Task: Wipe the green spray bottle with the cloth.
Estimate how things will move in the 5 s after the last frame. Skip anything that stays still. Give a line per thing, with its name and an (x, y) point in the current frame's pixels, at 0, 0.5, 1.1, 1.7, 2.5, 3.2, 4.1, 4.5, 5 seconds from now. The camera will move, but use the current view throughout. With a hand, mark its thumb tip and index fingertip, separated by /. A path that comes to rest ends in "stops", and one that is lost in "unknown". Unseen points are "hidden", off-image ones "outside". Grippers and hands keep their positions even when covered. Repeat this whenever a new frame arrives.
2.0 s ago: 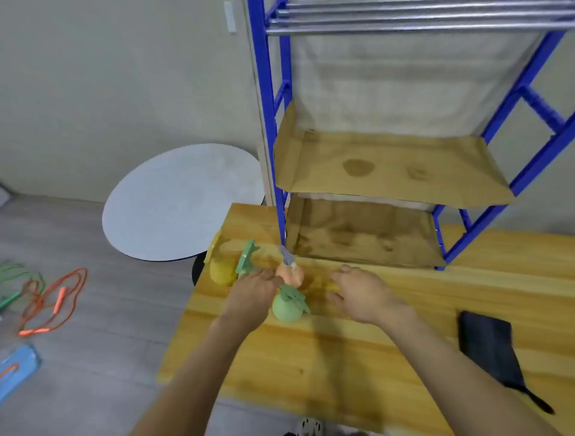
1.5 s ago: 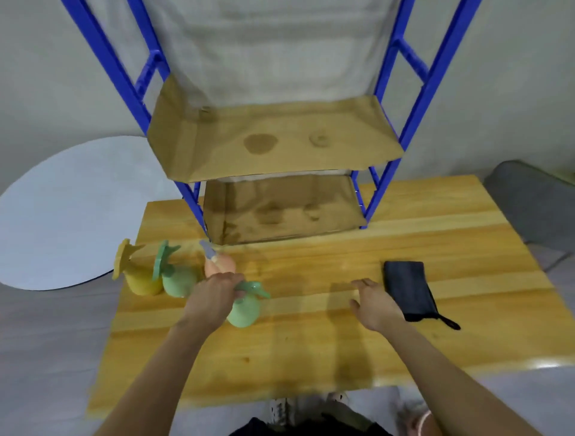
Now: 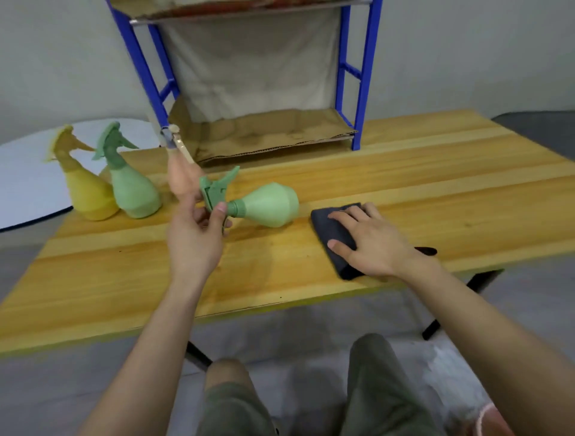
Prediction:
green spray bottle: (261, 206) (249, 233) (210, 239) (240, 241) (225, 239) (253, 243) (257, 242) (269, 242) (273, 240)
dark gray cloth: (340, 238) (335, 230) (236, 245) (268, 225) (249, 235) (281, 232) (280, 237) (307, 231) (322, 229)
left hand: (219, 202)/(214, 193) (200, 226)/(186, 207) (203, 237)/(190, 217) (201, 238)/(188, 217) (207, 229)/(180, 205) (230, 247)/(222, 240) (236, 245)/(234, 230) (231, 250)/(227, 236) (242, 248)/(240, 224)
right hand: (331, 239)/(332, 215) (336, 215)/(335, 208) (225, 248)/(229, 217) (258, 209)/(262, 201) (236, 247)/(232, 210) (276, 211)/(270, 200) (270, 231)/(268, 211) (302, 215)/(298, 205) (318, 207)/(323, 208)

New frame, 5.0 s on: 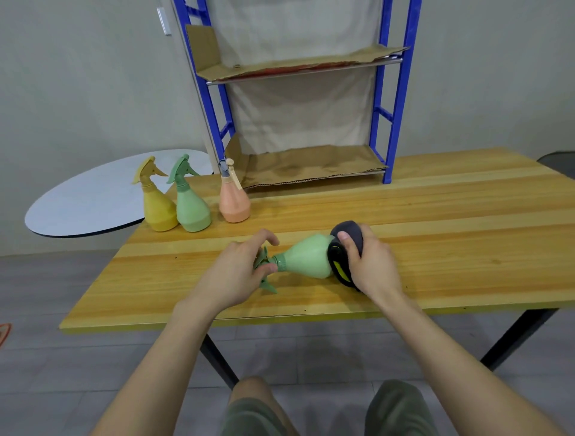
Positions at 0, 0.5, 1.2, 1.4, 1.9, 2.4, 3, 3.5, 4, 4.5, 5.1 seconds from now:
green spray bottle: (302, 258) (292, 253) (295, 261) (302, 261) (279, 245) (274, 242) (268, 245) (273, 249) (273, 231) (294, 248) (289, 246)
dark gray cloth: (346, 253) (311, 246) (350, 251) (348, 252) (310, 243) (312, 245) (326, 252) (294, 233) (329, 246) (366, 252) (369, 239)
left hand: (275, 263)/(276, 243) (270, 245)/(262, 241) (283, 279)/(283, 234) (306, 284)/(305, 225) (301, 270)/(279, 223) (290, 267)/(262, 217) (282, 271)/(255, 222) (292, 269)/(267, 219) (266, 252)/(266, 207) (285, 249)/(318, 235) (287, 260)/(298, 235)
right hand: (344, 233)/(349, 235) (310, 259)/(309, 229) (344, 243)/(349, 230) (344, 247)/(348, 230) (309, 234)/(308, 211) (307, 233)/(320, 204) (336, 263)/(320, 235) (305, 247)/(284, 214) (332, 254)/(319, 222) (358, 257)/(360, 237) (365, 233)/(368, 223)

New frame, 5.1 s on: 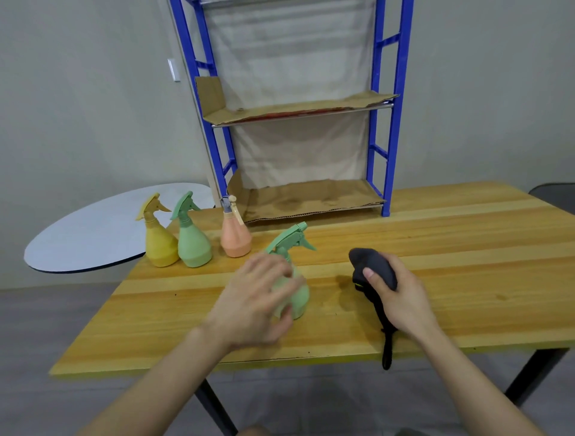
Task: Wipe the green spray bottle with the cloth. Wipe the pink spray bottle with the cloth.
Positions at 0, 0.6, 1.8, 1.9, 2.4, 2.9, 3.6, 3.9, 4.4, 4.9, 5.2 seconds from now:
green spray bottle: (292, 284) (282, 284) (297, 289) (305, 290) (305, 292) (311, 291) (302, 291) (301, 289) (298, 270) (378, 216) (407, 221)
dark gray cloth: (372, 275) (322, 260) (350, 252) (345, 241) (303, 241) (319, 246) (326, 280) (321, 275) (341, 290) (383, 291) (383, 290)
left hand: (290, 298)/(300, 272) (266, 248)/(276, 235) (275, 249)/(267, 234) (268, 264)/(266, 243) (275, 265)/(274, 261) (283, 265)/(285, 260) (283, 266)/(282, 265) (285, 264)/(282, 266) (279, 251)/(278, 254) (373, 186)/(370, 192) (421, 203)/(406, 205)
right hand: (367, 269)/(370, 258) (315, 244)/(318, 233) (348, 249)/(349, 228) (342, 241)/(342, 215) (290, 249)/(289, 219) (304, 250)/(301, 228) (325, 267)/(330, 263) (313, 264)/(322, 262) (339, 294)/(341, 268) (375, 290)/(374, 274) (373, 291)/(375, 272)

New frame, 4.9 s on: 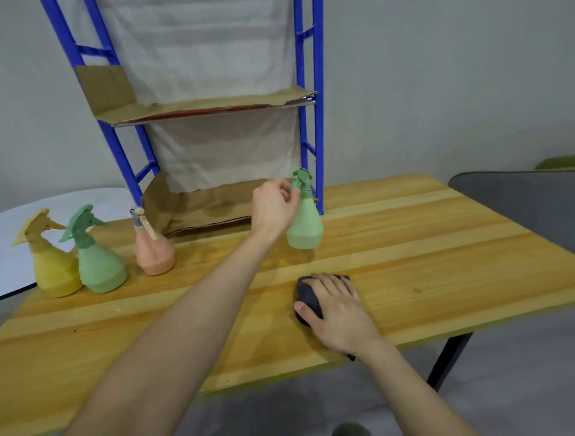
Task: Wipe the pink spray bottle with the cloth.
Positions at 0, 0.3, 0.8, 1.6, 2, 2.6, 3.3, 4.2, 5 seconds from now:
green spray bottle: (305, 218) (336, 220) (332, 215) stops
pink spray bottle: (153, 248) (153, 248) (153, 248) (161, 246) (184, 295) (161, 311) (176, 310) (199, 300) (185, 300)
dark gray cloth: (310, 298) (311, 296) (298, 290) (236, 293) (268, 292) (207, 294) (189, 288) (263, 310) (206, 283)
left hand: (296, 189)/(294, 194) (347, 202)/(333, 204) (273, 228)/(266, 232) (138, 221)/(147, 223) (164, 253)/(176, 254) (104, 295)/(110, 281) (141, 276)/(146, 261) (184, 261)/(191, 248) (182, 254)/(177, 256)
right hand: (300, 299)/(303, 279) (300, 300)/(304, 277) (288, 297)/(293, 272) (224, 300)/(230, 274) (262, 290)/(274, 275) (197, 283)/(200, 274) (179, 291)/(183, 273) (260, 309)/(262, 285) (206, 283)/(204, 256)

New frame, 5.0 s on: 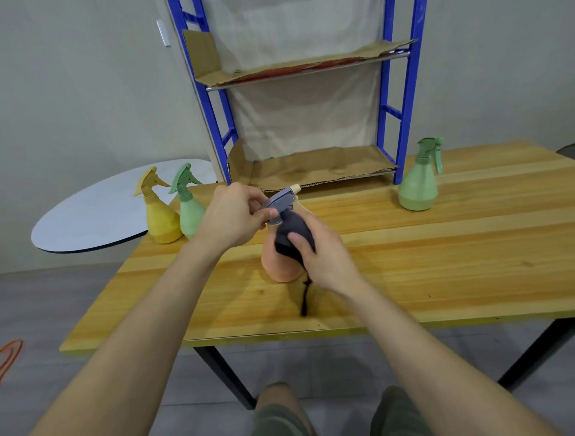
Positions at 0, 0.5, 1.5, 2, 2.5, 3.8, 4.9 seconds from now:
pink spray bottle: (276, 251) (276, 247) (292, 248) (278, 246) (282, 242) (276, 241) (296, 231)
dark gray cloth: (294, 237) (308, 261) (326, 232) (300, 241) (314, 256) (347, 255) (332, 222)
left hand: (275, 208)/(270, 209) (275, 209)/(263, 211) (288, 212)/(280, 211) (279, 210)/(270, 210) (279, 206)/(270, 209) (259, 229)/(264, 228) (276, 254)/(288, 204)
right hand: (295, 237)/(292, 212) (313, 268)/(305, 241) (326, 227)/(327, 207) (302, 245)/(299, 223) (314, 254)/(314, 230) (346, 261)/(347, 236) (333, 202)/(334, 196)

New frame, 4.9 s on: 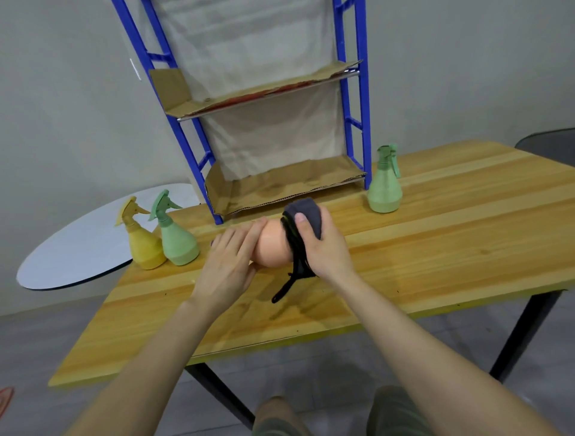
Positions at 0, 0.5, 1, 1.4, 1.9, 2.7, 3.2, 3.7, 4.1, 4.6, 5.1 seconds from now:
pink spray bottle: (270, 244) (268, 244) (269, 243) (269, 253) (258, 252) (254, 241) (271, 262) (277, 262) (279, 264) (287, 260) (291, 261)
dark gray cloth: (301, 231) (300, 236) (311, 253) (327, 264) (276, 245) (281, 269) (306, 212) (261, 218) (265, 219) (310, 226) (344, 250)
left hand: (254, 267)/(260, 219) (253, 270)/(256, 221) (250, 248)/(271, 222) (275, 259)/(294, 252) (238, 206)/(246, 201) (242, 205)/(243, 215) (252, 217)/(245, 199) (245, 239)/(253, 246) (250, 241)/(257, 245) (264, 243)/(267, 251) (273, 227)/(292, 208)
right hand: (299, 213)/(301, 207) (290, 227)/(296, 217) (299, 249)/(303, 232) (321, 270)/(321, 248) (270, 245)/(273, 228) (277, 276)/(279, 254) (299, 199)/(300, 187) (245, 227)/(250, 208) (249, 222)/(250, 204) (297, 217)/(304, 203) (331, 244)/(335, 227)

